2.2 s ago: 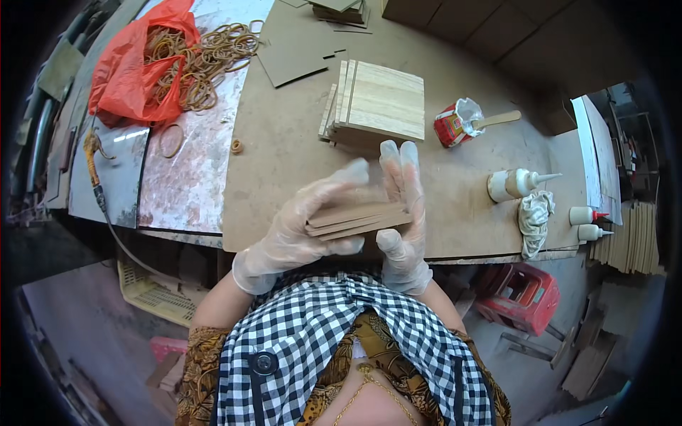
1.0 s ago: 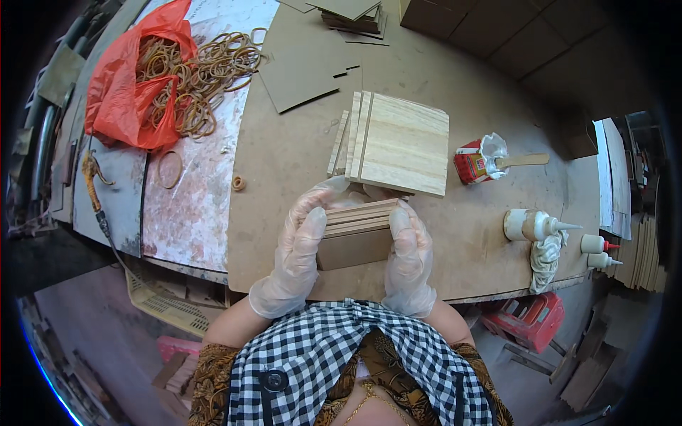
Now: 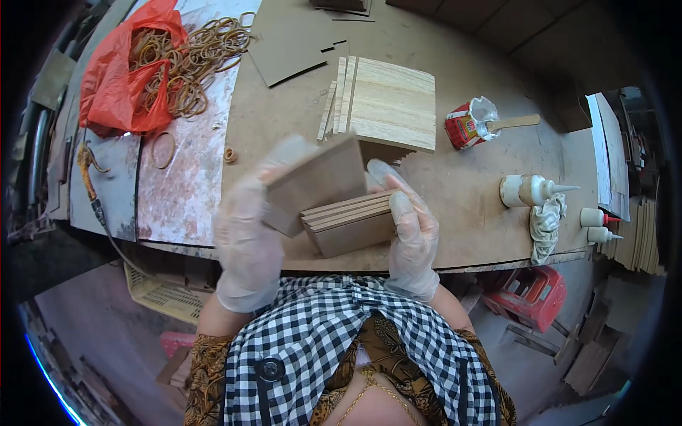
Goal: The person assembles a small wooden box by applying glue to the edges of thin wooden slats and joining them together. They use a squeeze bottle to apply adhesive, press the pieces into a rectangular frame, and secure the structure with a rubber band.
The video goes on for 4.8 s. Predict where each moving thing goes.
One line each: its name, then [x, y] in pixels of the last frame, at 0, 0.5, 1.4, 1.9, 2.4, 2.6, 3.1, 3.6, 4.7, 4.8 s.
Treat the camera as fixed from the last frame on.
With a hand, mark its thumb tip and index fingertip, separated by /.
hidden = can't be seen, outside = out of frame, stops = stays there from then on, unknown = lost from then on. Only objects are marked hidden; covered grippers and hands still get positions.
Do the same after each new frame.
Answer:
bunch of grooved wooden slats: [352, 225] [356, 245] [357, 229] [351, 216] [348, 209] [348, 209] [350, 203] [350, 203] [352, 219] [349, 222]
single grooved wooden slat: [314, 181] [379, 77] [381, 82] stops
left hand: [245, 185]/[279, 157] [350, 34]/[333, 27] [348, 251]/[351, 214] [303, 194]/[334, 176] [307, 181]/[331, 171] [308, 181]/[332, 169] [307, 171]/[330, 162] [311, 177]/[333, 163] [306, 208]/[324, 194] [307, 212]/[326, 198]
right hand: [398, 200]/[380, 176] [406, 207]/[379, 196] [406, 221]/[384, 199] [384, 210]/[372, 185] [382, 190]/[368, 177] [379, 189]/[366, 179] [359, 194]/[372, 160] [353, 212]/[398, 163] [394, 200]/[376, 184] [391, 197]/[373, 190]

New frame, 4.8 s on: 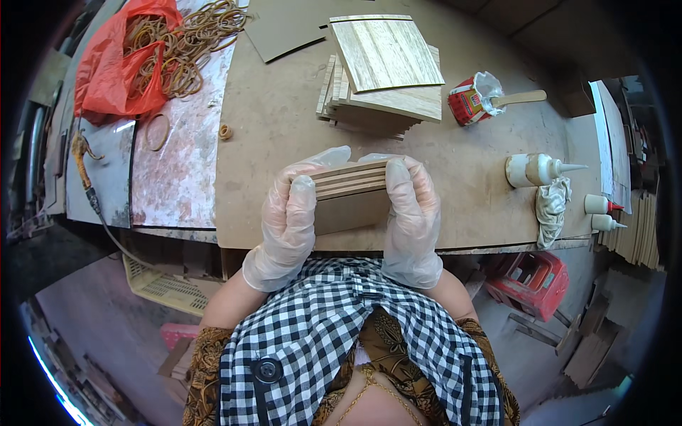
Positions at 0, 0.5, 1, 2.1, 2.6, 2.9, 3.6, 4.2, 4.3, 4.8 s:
bunch of grooved wooden slats: [353, 196] [348, 193] [347, 191] [347, 185] [348, 185] [347, 184] [351, 181] [354, 184] [355, 184] [356, 207]
left hand: [307, 185]/[327, 170] [307, 186]/[321, 158] [296, 166]/[332, 159] [318, 171]/[323, 144] [321, 174]/[322, 143] [336, 190]/[329, 154] [348, 196]/[337, 165] [348, 209]/[331, 159] [348, 212]/[331, 159] [351, 241]/[345, 204]
right hand: [397, 170]/[377, 163] [392, 167]/[378, 156] [389, 165]/[378, 151] [389, 159]/[380, 145] [393, 152]/[379, 141] [391, 158]/[377, 144] [400, 152]/[390, 139] [407, 156]/[397, 146] [407, 157]/[397, 147] [413, 174]/[393, 167]

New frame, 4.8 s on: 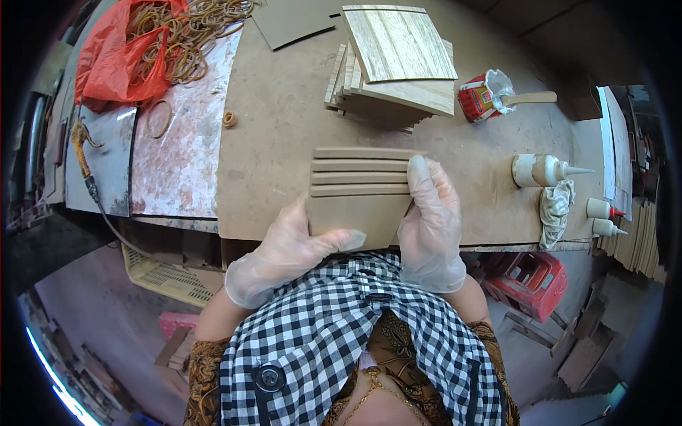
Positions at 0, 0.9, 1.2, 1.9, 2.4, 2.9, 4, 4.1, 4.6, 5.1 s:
bunch of grooved wooden slats: [362, 199] [357, 224] [359, 219] [367, 211] [392, 226] [381, 227] [359, 218] [363, 216] [372, 221] [375, 219]
large white glue squeeze bottle: [538, 170] [538, 170] [538, 170] [538, 170] [543, 169] [545, 237] [523, 217] [513, 219] [473, 238] [477, 238]
left hand: [356, 234]/[350, 197] [352, 257]/[349, 215] [357, 227]/[353, 202] [352, 211]/[342, 187] [389, 226]/[383, 213] [379, 230]/[377, 216] [354, 219]/[354, 203] [361, 222]/[359, 204] [370, 227]/[365, 199] [371, 227]/[365, 198]
right hand: [422, 168]/[401, 160] [415, 196]/[400, 189] [414, 193]/[399, 181] [537, 190]/[522, 148] [553, 192]/[539, 159] [564, 289]/[560, 182] [519, 256]/[530, 156] [507, 257]/[521, 155] [443, 262]/[478, 168] [463, 263]/[521, 185]

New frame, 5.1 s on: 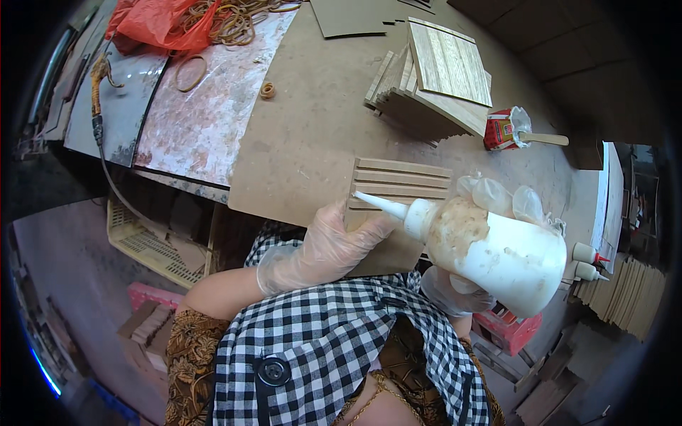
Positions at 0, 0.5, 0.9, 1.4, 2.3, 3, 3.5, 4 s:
bunch of grooved wooden slats: [394, 218] [394, 218] [396, 217] [388, 211] [389, 215] [381, 216] [392, 220] [394, 219]
large white glue squeeze bottle: [490, 248] [493, 249] [494, 244] [515, 237] [513, 235] [542, 232] [516, 229] [500, 219]
left hand: [392, 224]/[387, 197] [391, 223]/[389, 199] [394, 222]/[391, 198] [386, 209]/[388, 195] [384, 216]/[386, 200] [374, 213]/[376, 199] [389, 220]/[390, 203] [389, 222]/[389, 204]
right hand: [474, 269]/[530, 210] [485, 270]/[529, 208] [491, 268]/[529, 208] [506, 262]/[531, 208] [514, 252]/[532, 205] [534, 256]/[559, 216] [513, 249]/[532, 194] [503, 245]/[530, 190]

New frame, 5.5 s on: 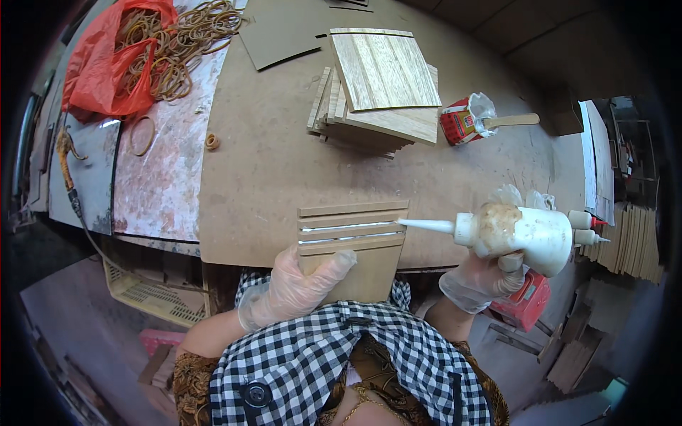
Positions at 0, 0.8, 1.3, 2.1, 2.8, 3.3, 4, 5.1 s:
large white glue squeeze bottle: [518, 235] [515, 230] [479, 233] [503, 232] [533, 233] [538, 237] [517, 248] [442, 270]
left hand: [350, 259]/[349, 239] [348, 263]/[347, 241] [356, 266]/[350, 243] [348, 260]/[348, 239] [340, 263]/[340, 241] [337, 272]/[336, 249] [337, 258]/[336, 240] [350, 264]/[351, 240]
right hand: [506, 258]/[530, 211] [506, 263]/[517, 201] [453, 261]/[476, 189] [491, 272]/[503, 207] [522, 254]/[540, 214] [531, 269]/[540, 219] [511, 275]/[514, 225] [448, 271]/[476, 214]

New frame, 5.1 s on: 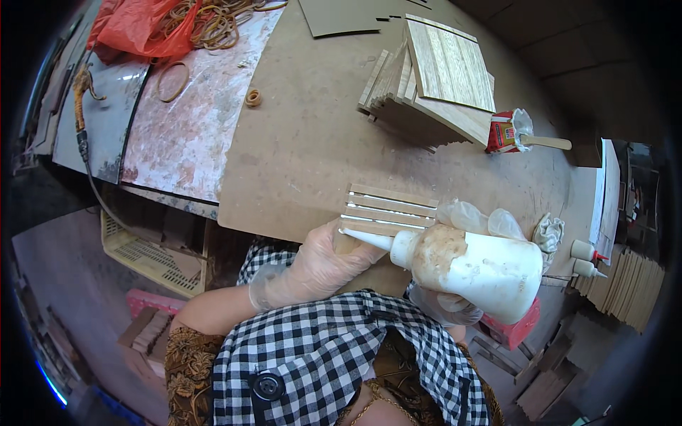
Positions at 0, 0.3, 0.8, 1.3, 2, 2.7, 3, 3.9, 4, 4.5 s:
bunch of grooved wooden slats: [382, 241] [382, 239] [383, 240] [377, 241] [362, 224] [337, 209] [344, 212] [362, 218] stops
large white glue squeeze bottle: [471, 268] [483, 270] [502, 271] [519, 272] [529, 224] [526, 208] [527, 209] [524, 255] stops
left hand: [381, 249]/[382, 225] [381, 247]/[382, 223] [383, 251]/[380, 229] [375, 248]/[372, 226] [360, 222]/[359, 203] [316, 185]/[337, 179] [325, 188]/[343, 187] unknown

